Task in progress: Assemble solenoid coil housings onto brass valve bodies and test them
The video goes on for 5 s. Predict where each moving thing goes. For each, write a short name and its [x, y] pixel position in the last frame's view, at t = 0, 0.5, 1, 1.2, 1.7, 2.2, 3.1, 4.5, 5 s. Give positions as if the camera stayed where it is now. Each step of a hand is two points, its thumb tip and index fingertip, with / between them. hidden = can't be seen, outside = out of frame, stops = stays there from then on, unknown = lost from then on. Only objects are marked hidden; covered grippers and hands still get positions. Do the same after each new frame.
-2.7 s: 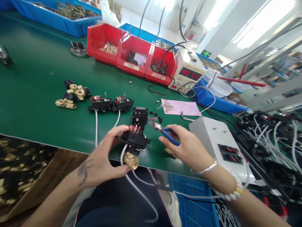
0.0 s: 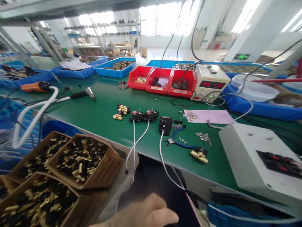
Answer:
black coil housing with grey cable: hidden hidden hidden [155, 219] [159, 226] [154, 225] hidden [194, 214] [193, 182]

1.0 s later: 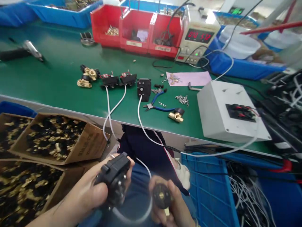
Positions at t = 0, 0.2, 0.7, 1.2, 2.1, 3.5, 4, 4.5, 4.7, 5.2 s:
black coil housing with grey cable: hidden [123, 169] [128, 173] [125, 173] hidden [157, 157] [164, 135] [162, 140] [158, 138] [164, 142]
brass valve body with black collar: [162, 197] [165, 197] [171, 199] [175, 207] [162, 186] [172, 186] [168, 172] [165, 160] [164, 162] [170, 165]
right hand: [166, 177]/[149, 194] [171, 177]/[152, 191] [181, 186]/[159, 192] [193, 197]/[164, 195] [172, 177]/[151, 171] [179, 168]/[157, 173] [113, 141]/[124, 122] [170, 154]/[159, 138] [173, 160]/[162, 135] [192, 131]/[179, 113]

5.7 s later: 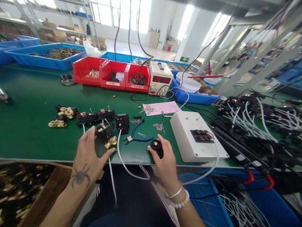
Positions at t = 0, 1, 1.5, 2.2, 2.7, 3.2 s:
brass valve body with black collar: [155, 146] [119, 192] [121, 204] [128, 221] outside [114, 196]
blue-handled cutting pliers: [136, 135] [143, 145] [150, 170] [164, 220] outside [168, 189]
left hand: [112, 145]/[93, 125] [126, 201]/[128, 177] [126, 220]/[129, 187] outside/[138, 201] outside [118, 201]/[121, 187]
right hand: [152, 146]/[156, 135] [155, 151]/[142, 141] unknown

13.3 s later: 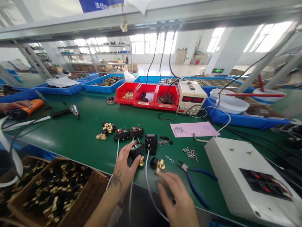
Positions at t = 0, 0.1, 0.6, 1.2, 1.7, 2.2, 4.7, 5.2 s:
black coil housing with grey cable: [136, 151] [134, 151] [146, 180] [139, 179] [165, 191] [174, 191] hidden hidden
brass valve body with black collar: [141, 161] [140, 161] [152, 207] [147, 198] [178, 220] [188, 216] hidden hidden
metal retaining clip: [170, 159] [170, 159] [170, 159] [174, 163] [179, 168] [185, 192] hidden hidden
left hand: [138, 154]/[133, 142] [136, 154]/[132, 143] [149, 226]/[141, 172] [142, 202]/[137, 174] [169, 219]/[163, 180] [182, 215]/[173, 177] unknown
right hand: [162, 183]/[157, 175] [153, 188]/[150, 175] [150, 216]/[145, 185] [166, 160]/[165, 156] [180, 166]/[174, 167] [187, 185]/[181, 182] unknown

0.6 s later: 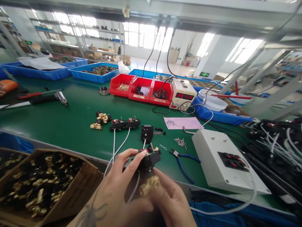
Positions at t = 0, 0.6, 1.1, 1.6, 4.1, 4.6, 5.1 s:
black coil housing with grey cable: [150, 159] [140, 162] [162, 170] [169, 170] hidden hidden [184, 171]
brass valve body with black collar: [150, 184] [144, 180] [171, 194] [179, 189] hidden hidden [186, 181]
metal retaining clip: [163, 147] [168, 149] [174, 152] [179, 169] hidden hidden hidden
left hand: [152, 194]/[145, 153] [142, 180]/[137, 158] [165, 191]/[161, 162] [175, 187]/[169, 159] unknown
right hand: [153, 186]/[145, 166] [160, 148]/[160, 145] [175, 150]/[170, 152] [181, 164]/[176, 162] unknown

